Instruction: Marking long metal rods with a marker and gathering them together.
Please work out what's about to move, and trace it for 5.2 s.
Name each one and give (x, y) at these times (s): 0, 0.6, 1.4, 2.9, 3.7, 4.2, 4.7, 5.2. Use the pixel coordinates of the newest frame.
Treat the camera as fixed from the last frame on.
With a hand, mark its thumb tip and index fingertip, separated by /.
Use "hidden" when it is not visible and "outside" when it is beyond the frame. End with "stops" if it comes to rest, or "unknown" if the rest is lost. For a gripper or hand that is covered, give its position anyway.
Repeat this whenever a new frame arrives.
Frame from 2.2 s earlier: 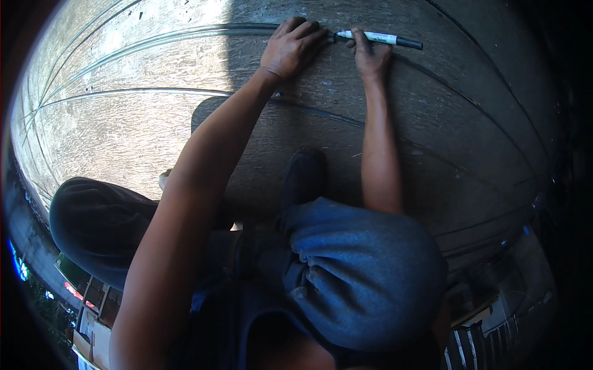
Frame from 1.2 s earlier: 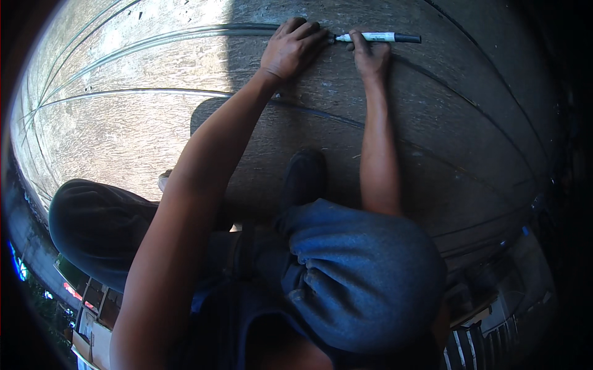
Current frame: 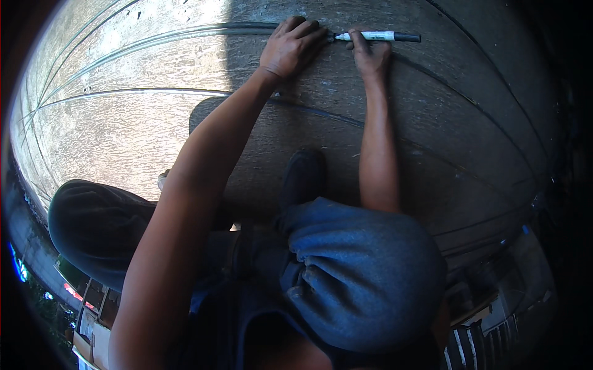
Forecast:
white marker with black cap: (378, 36) (378, 36) (380, 37) (267, 64) (263, 57) (453, 138) (323, 73) (428, 103)
shorter grey metal rod: hidden (180, 37) (181, 37) (130, 56) (141, 61) (268, 46) (362, 66) (373, 65)
right hand: (352, 31)/(350, 30) (352, 30)/(351, 29) (354, 29)/(351, 30) (271, 54)/(252, 42) (274, 47)/(258, 37) (451, 122)/(462, 122) (334, 68)/(322, 51) (432, 103)/(436, 91)

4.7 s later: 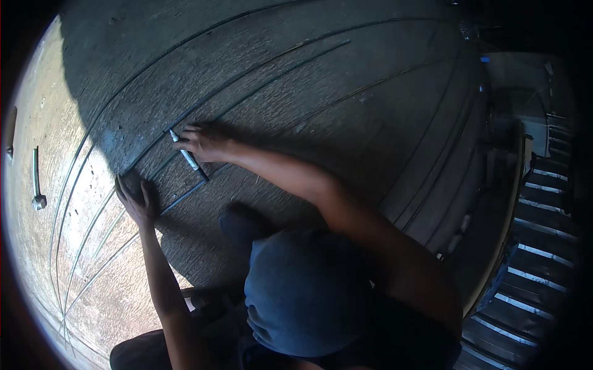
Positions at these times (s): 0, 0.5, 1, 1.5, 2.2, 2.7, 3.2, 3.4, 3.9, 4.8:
white marker with black cap: (188, 155) (270, 90) (232, 110) (277, 74) (320, 52) (307, 53) (299, 53) stops
shorter grey metal rod: (204, 125) (215, 113) (212, 107) (228, 90) (280, 66) (281, 66) (263, 67) (259, 69) (255, 70) (254, 72)
left hand: (140, 181)/(118, 174) (142, 186)/(118, 180) (150, 177)/(135, 168) (173, 156)/(163, 145) (186, 140)/(178, 126) (183, 133)/(180, 121) (170, 142)/(161, 134) (167, 141)/(159, 134) (168, 144)/(165, 140) (176, 143)/(170, 138)
right hand: (191, 146)/(175, 144) (273, 86)/(263, 76) (239, 102)/(225, 93) (273, 70)/(274, 59) (313, 58)/(330, 48) (299, 53)/(320, 49) (290, 58)/(308, 46) stops

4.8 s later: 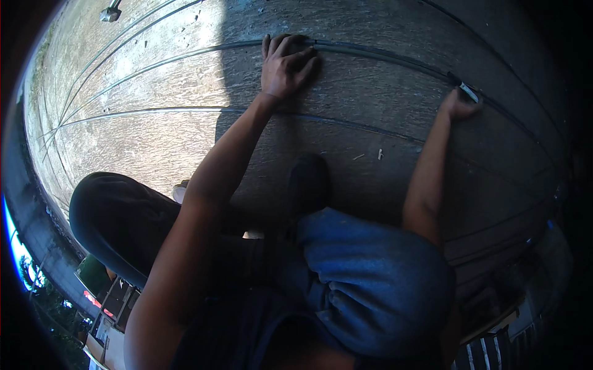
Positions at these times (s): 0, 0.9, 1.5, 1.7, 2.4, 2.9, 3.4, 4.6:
white marker with black cap: (466, 90) (465, 87) (465, 86) (464, 85) (393, 56) (358, 39) (356, 37) (368, 39)
shorter grey metal rod: (431, 72) (434, 73) (441, 74) (444, 76) (440, 79) (435, 74) (435, 74) (442, 78)
right hand: (457, 85)/(476, 92) (458, 81)/(477, 91) (458, 80)/(477, 89) (457, 81)/(476, 89) (375, 44)/(372, 42) (330, 38)/(334, 46) (329, 38)/(333, 43) (343, 32)/(342, 32)

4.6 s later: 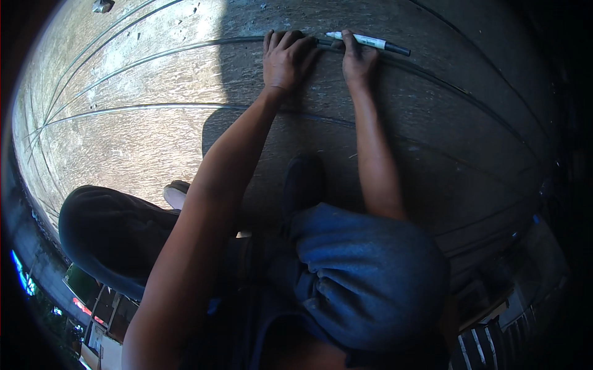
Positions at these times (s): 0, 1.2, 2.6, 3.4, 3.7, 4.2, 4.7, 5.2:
white marker with black cap: (369, 42) (405, 87) (515, 156) (508, 139) stops
shorter grey metal rod: (435, 81) (418, 93) (480, 113) (482, 114) (477, 108) (469, 100) (464, 96) (474, 103)
left hand: (318, 51)/(312, 39) (311, 62)/(291, 28) (476, 53)/(471, 31) (501, 128)/(505, 119) (501, 128)/(506, 118) (497, 112)/(501, 100) (431, 63)/(403, 67) (458, 70)/(436, 66)
right hand: (345, 33)/(343, 33) (395, 84)/(404, 68) (513, 155)/(516, 150) (507, 133)/(512, 131) stops

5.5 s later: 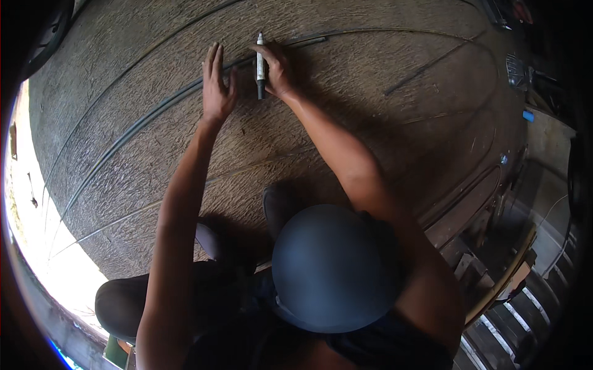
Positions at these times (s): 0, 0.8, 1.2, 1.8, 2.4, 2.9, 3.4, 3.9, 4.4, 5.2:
white marker with black cap: (260, 67) (358, 33) (357, 34) (358, 34) (359, 34) (358, 35) (359, 35) (358, 36) (360, 36) (355, 36)
shorter grey metal rod: (185, 92) (208, 82) stops
left hand: (230, 66)/(214, 46) (308, 53)/(309, 36) (305, 51)/(308, 36) (304, 49)/(309, 36) (305, 49)/(311, 35) (306, 49)/(311, 36) (308, 49)/(312, 35) (309, 50)/(313, 36) (306, 49)/(309, 36) (303, 50)/(305, 37)
right hand: (256, 58)/(255, 46) (337, 30)/(334, 36) (335, 31)/(334, 35) (338, 30)/(334, 32) (339, 31)/(336, 31) (339, 32)/(336, 32) (337, 32)/(335, 33) (340, 31)/(337, 30) (340, 32)/(338, 30) (336, 32)/(334, 35)

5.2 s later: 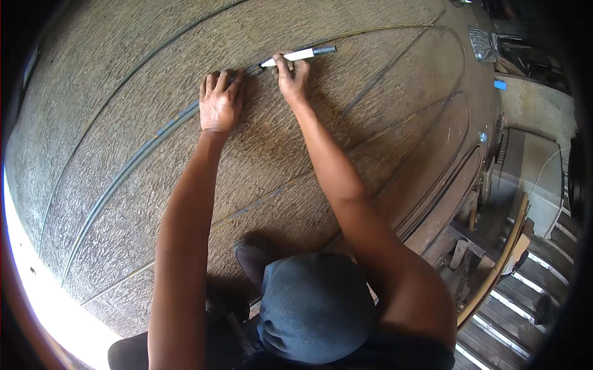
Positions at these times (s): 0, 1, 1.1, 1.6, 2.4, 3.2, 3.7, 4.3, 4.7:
white marker with black cap: (297, 55) (301, 56) (301, 56) (300, 57) (302, 56) (299, 58) (298, 57) (308, 51) (265, 51)
right hand: (275, 57)/(274, 59) (280, 55)/(276, 57) (280, 55)/(276, 57) (279, 56)/(275, 57) (280, 55)/(276, 56) (275, 57)/(275, 56) (275, 55)/(273, 54) (285, 48)/(282, 58) (262, 37)/(270, 47)

